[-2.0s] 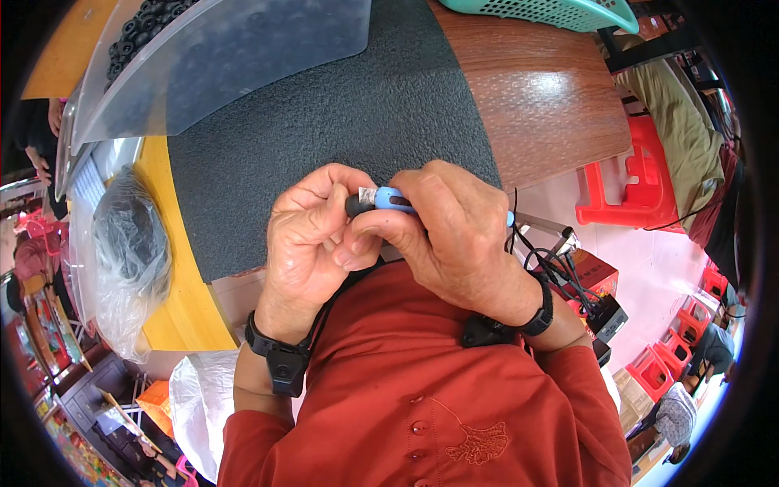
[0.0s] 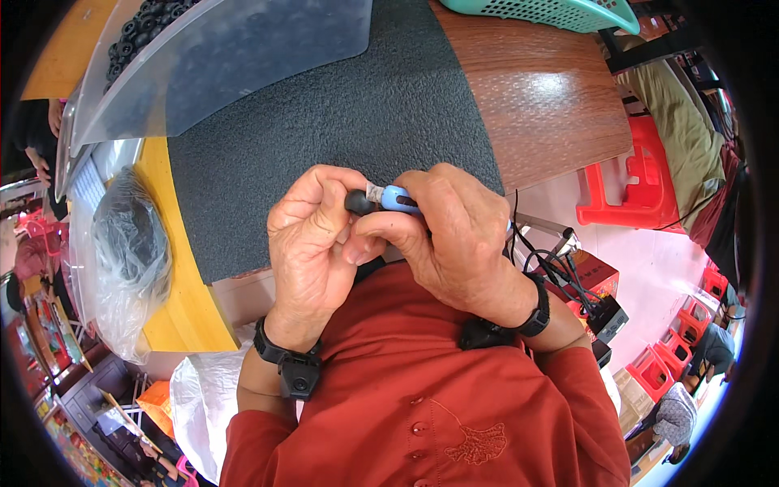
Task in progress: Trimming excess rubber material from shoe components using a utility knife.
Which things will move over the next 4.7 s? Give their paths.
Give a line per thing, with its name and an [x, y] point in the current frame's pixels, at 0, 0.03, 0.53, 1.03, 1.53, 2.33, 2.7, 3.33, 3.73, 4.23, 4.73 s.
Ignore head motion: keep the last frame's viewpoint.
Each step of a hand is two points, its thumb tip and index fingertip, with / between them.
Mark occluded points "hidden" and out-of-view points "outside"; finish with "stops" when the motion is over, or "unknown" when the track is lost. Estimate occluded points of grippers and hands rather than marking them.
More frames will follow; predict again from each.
blue utility knife: [408, 201] [408, 200] [410, 196] [430, 202] [417, 202] [410, 199] [411, 204] [433, 193] [424, 201] [416, 200] [411, 205]
round black rubber piece: [358, 202] [358, 201] [344, 168] hidden hidden hidden hidden hidden hidden hidden hidden
round black rubber piece: hidden hidden hidden hidden hidden hidden outside [354, 185] [371, 203] [371, 204] [369, 210]
left hand: [316, 180]/[356, 186] [316, 179]/[357, 185] [311, 149]/[347, 159] unknown
right hand: [365, 220]/[404, 200] [365, 220]/[405, 200] [374, 210]/[404, 192] [406, 215]/[434, 202] [384, 213]/[412, 202] [380, 212]/[410, 203] [382, 216]/[411, 207] [381, 218]/[422, 185] [373, 235]/[414, 191] [368, 228]/[417, 199] [369, 231]/[414, 206]

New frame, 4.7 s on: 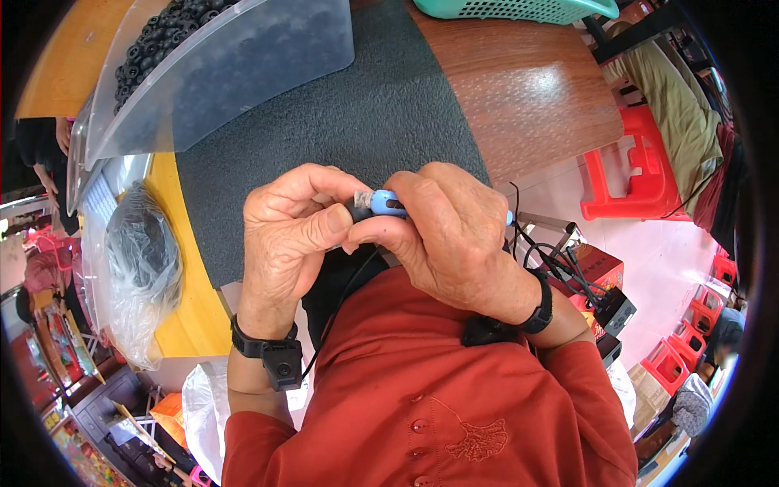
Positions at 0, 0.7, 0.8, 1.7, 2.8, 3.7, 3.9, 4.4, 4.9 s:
blue utility knife: [397, 205] [390, 206] [388, 212] [396, 197] [396, 208] [403, 207] [405, 203] [414, 202] [399, 201]
round black rubber piece: hidden hidden hidden hidden hidden outside [254, 70] [305, 191] [324, 198]
left hand: [346, 213]/[358, 185] [347, 214]/[358, 188] [343, 215]/[358, 188] [352, 209]/[358, 179] outside outside [265, 106]/[271, 47] [283, 200]/[337, 166] [308, 210]/[328, 174]
right hand: [359, 230]/[401, 205] [358, 231]/[402, 213] [356, 234]/[403, 218] [359, 224]/[400, 201] [365, 227]/[394, 212] [371, 224]/[398, 212] [376, 220]/[403, 208] [371, 222]/[403, 202] [356, 226]/[387, 196]

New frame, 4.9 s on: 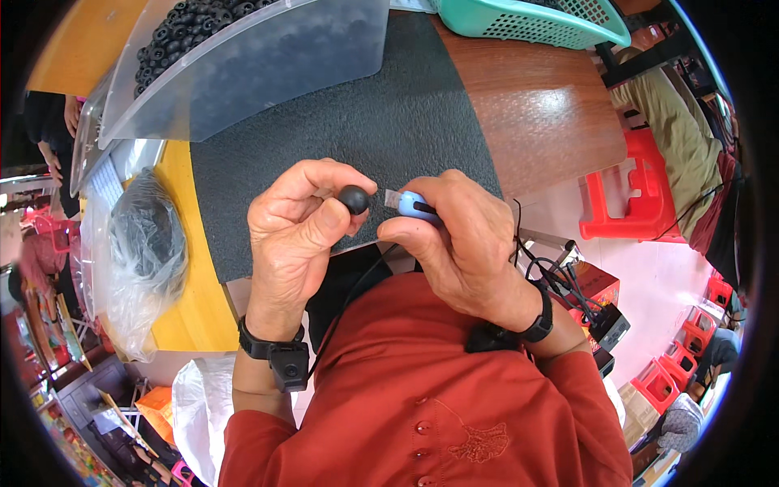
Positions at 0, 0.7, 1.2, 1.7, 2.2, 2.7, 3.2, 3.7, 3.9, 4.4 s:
blue utility knife: [422, 208] [412, 208] [410, 210] [405, 211] [422, 206] [433, 188] [429, 197] [435, 190] [433, 192] [430, 194]
round black rubber piece: [353, 200] [375, 210] [374, 213] [374, 212] [376, 208] [386, 208] [425, 129] hidden hidden hidden
left hand: [339, 210]/[356, 177] [364, 213]/[378, 188] [363, 211]/[378, 193] [358, 209]/[381, 195] [364, 208]/[378, 187] [386, 216]/[387, 191] [417, 131]/[427, 119] outside [321, 6]/outside [288, 34]/[310, 21]
right hand: [380, 230]/[412, 203] [372, 231]/[413, 205] [373, 231]/[412, 208] [379, 227]/[417, 214] [380, 227]/[417, 201] [396, 200]/[419, 184] [400, 206]/[419, 201] [408, 200]/[428, 193] stops

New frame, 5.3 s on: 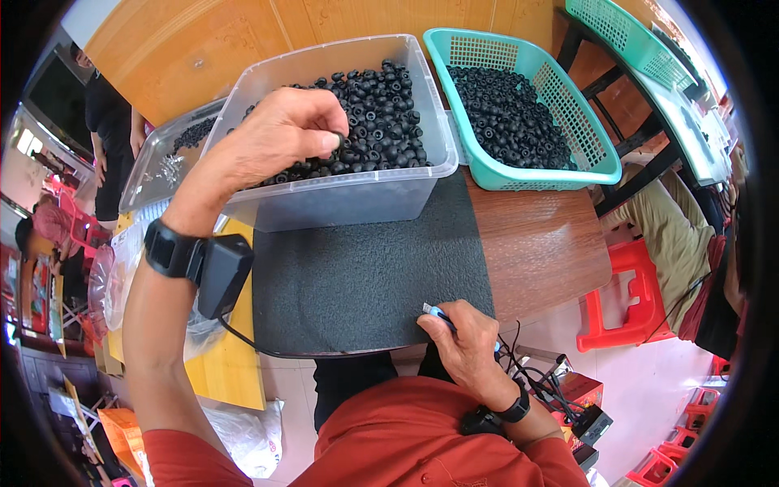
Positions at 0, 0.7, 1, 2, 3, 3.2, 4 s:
blue utility knife: [442, 315] [445, 317] [434, 319] [429, 320] [438, 316] [437, 306] [426, 305]
round black rubber piece: [337, 139] [396, 304] [403, 319] [404, 321] [403, 324] [405, 314] [480, 83]
left hand: [334, 154]/[336, 146] [396, 309]/[399, 289] [399, 322]/[404, 301] [397, 321]/[404, 305] [397, 324]/[405, 310] [401, 317]/[406, 300] [472, 81]/[476, 66]
right hand: [422, 320]/[439, 317] [417, 326]/[441, 312] [402, 336]/[430, 316] [400, 335]/[429, 313] [415, 326]/[436, 329] [418, 315]/[437, 317] [387, 291]/[404, 292]

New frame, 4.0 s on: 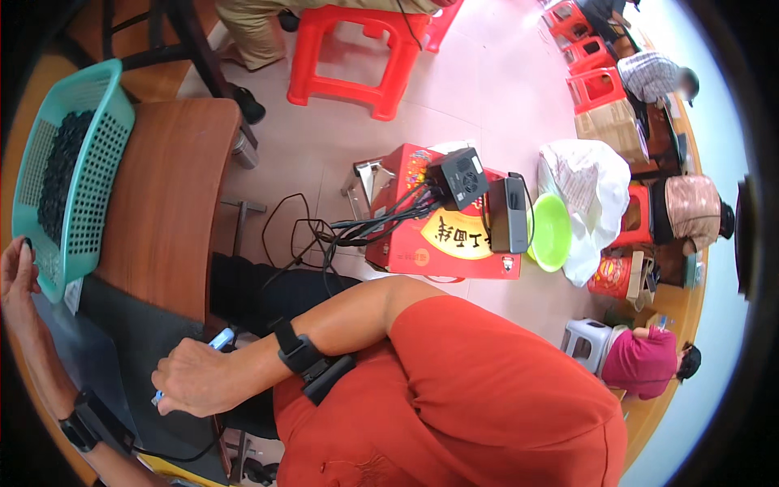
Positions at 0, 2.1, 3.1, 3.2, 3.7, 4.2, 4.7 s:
blue utility knife: [195, 363] [193, 373] [177, 387] [176, 387] [185, 387] [173, 377] [176, 399]
round black rubber piece: hidden [92, 448] [164, 407] [162, 405] [164, 410] [166, 403] [172, 421]
left hand: [22, 267]/[18, 243] [100, 456]/[86, 438] [174, 413]/[153, 396] [169, 411]/[149, 390] [164, 419]/[156, 401] [170, 411]/[153, 393] [174, 431]/[162, 410]
right hand: [169, 409]/[177, 385] [194, 393]/[197, 375] [177, 409]/[178, 400] [175, 405]/[177, 397] [175, 410]/[177, 394] [178, 406]/[172, 383] [188, 424]/[173, 399]

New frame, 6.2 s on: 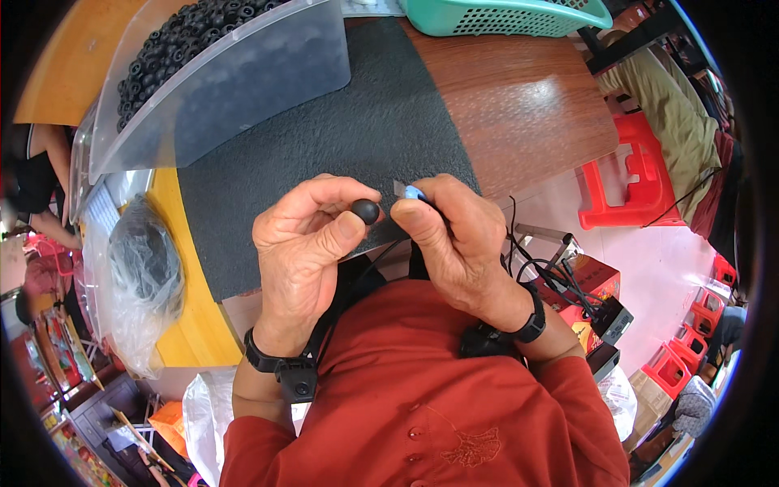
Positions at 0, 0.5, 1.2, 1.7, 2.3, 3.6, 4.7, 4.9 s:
blue utility knife: [416, 195] [407, 204] [408, 203] [403, 204] [409, 203] [405, 206] [389, 217] [389, 219]
round black rubber piece: [365, 212] [407, 96] hidden hidden hidden hidden hidden hidden
round black rubber piece: hidden hidden hidden hidden [187, 114] [353, 218] [355, 223] [356, 224]
left hand: [363, 222]/[366, 190] [409, 113]/[411, 82] [212, 55]/[217, 41] [213, 70]/[206, 59] [161, 112]/[211, 79] [343, 221]/[357, 195] [342, 225]/[354, 202] [343, 224]/[355, 202]
right hand: [392, 210]/[412, 202] [387, 215]/[397, 212] [384, 214]/[402, 210] [381, 214]/[401, 210] [385, 214]/[404, 210] [367, 234]/[395, 203] [360, 239]/[394, 222] [359, 238]/[395, 221]

